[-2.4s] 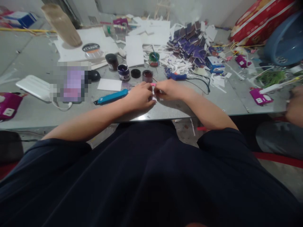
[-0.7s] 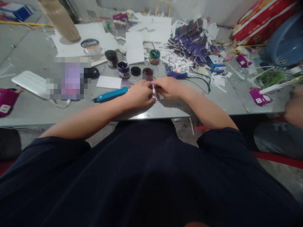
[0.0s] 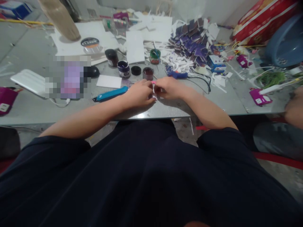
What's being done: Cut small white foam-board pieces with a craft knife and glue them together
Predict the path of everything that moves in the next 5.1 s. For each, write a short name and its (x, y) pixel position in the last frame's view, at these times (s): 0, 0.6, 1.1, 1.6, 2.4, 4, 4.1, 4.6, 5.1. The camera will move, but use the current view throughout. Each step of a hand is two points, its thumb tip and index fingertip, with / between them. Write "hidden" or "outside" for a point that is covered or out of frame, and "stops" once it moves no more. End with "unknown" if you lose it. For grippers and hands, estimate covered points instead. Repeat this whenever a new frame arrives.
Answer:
right hand: (157, 93)/(156, 94) (158, 93)/(156, 95) (158, 91)/(154, 92) (156, 91)/(155, 92) (170, 70)/(174, 75) unknown

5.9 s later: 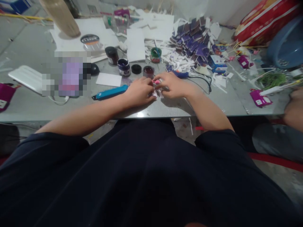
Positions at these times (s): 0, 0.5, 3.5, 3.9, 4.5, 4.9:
left hand: (154, 97)/(152, 95) (154, 97)/(158, 90) (154, 97)/(153, 98) stops

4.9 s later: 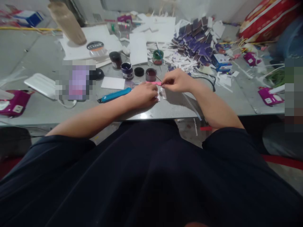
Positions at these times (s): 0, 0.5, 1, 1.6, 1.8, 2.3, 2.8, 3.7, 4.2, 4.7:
right hand: (160, 87)/(160, 88) (162, 87)/(157, 89) (161, 91)/(158, 93) (157, 92)/(158, 93) (156, 93)/(157, 92) (154, 92)/(158, 93) (156, 92)/(158, 93) (107, 73)/(97, 72) (90, 80)/(88, 74) (96, 76)/(78, 70)

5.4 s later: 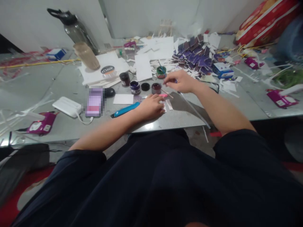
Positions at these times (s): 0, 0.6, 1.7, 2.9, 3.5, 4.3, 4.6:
right hand: (162, 86)/(160, 86) (166, 101)/(167, 104) (169, 104)/(163, 108) (169, 104)/(165, 108) (168, 106)/(164, 110) (169, 104)/(167, 107) (167, 105)/(169, 105)

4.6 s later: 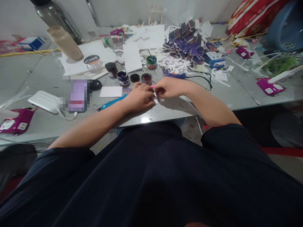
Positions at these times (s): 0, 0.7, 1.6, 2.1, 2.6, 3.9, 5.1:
left hand: (153, 103)/(154, 100) (154, 102)/(154, 100) (154, 102)/(155, 100) (154, 102)/(154, 100) (154, 103)/(154, 101) (154, 103)/(156, 100) (159, 110)/(156, 100)

